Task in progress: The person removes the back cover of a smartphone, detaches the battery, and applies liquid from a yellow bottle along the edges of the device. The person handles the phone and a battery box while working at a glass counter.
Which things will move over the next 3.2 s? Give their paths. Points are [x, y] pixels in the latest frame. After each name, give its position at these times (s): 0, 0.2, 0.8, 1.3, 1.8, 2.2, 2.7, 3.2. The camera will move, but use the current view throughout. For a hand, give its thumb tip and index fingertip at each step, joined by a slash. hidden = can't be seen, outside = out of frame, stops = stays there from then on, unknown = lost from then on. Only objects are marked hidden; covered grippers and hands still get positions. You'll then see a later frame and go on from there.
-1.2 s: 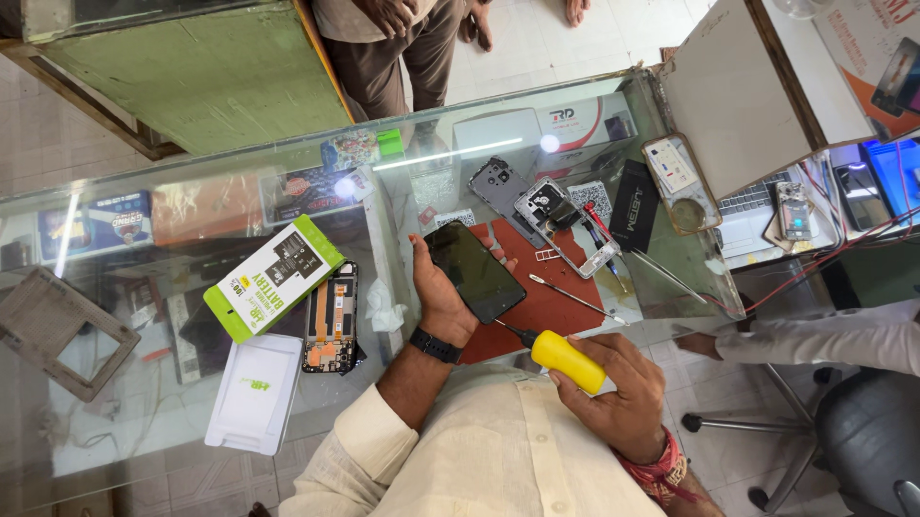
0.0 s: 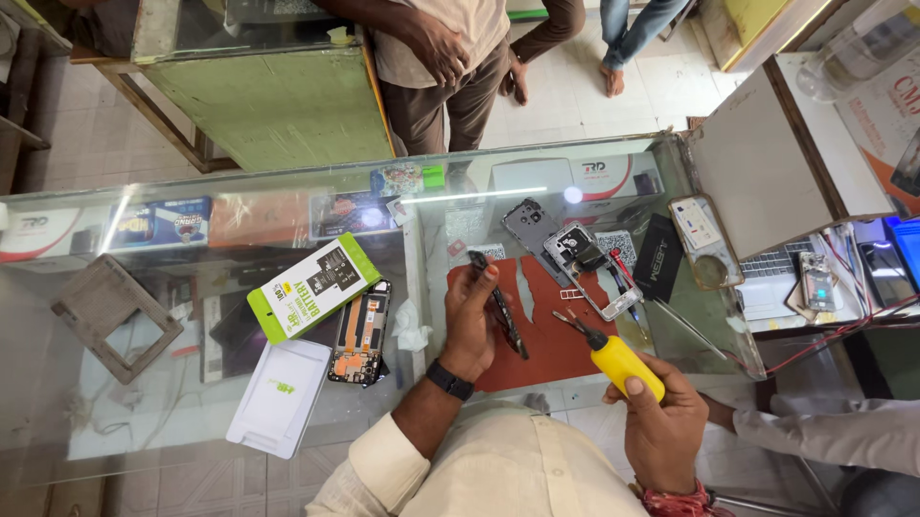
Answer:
black smartphone with exposed back: [500, 307] [499, 295] [509, 299] [504, 314] [498, 322] stops
yellow squeeze bottle with black nozzle: [625, 368] [622, 363] [584, 366] [558, 360] [535, 358] [530, 357] [523, 352] [542, 359]
left hand: [490, 270]/[489, 273] [476, 266]/[476, 263] [479, 295]/[480, 279] [451, 307]/[466, 301] [444, 319]/[458, 316] stops
right hand: [632, 379]/[631, 354] [628, 375]/[628, 348] [577, 374]/[593, 350] [550, 370]/[565, 342] [528, 369]/[539, 339] [521, 369]/[533, 336] [512, 369]/[522, 331] [532, 376]/[543, 339]

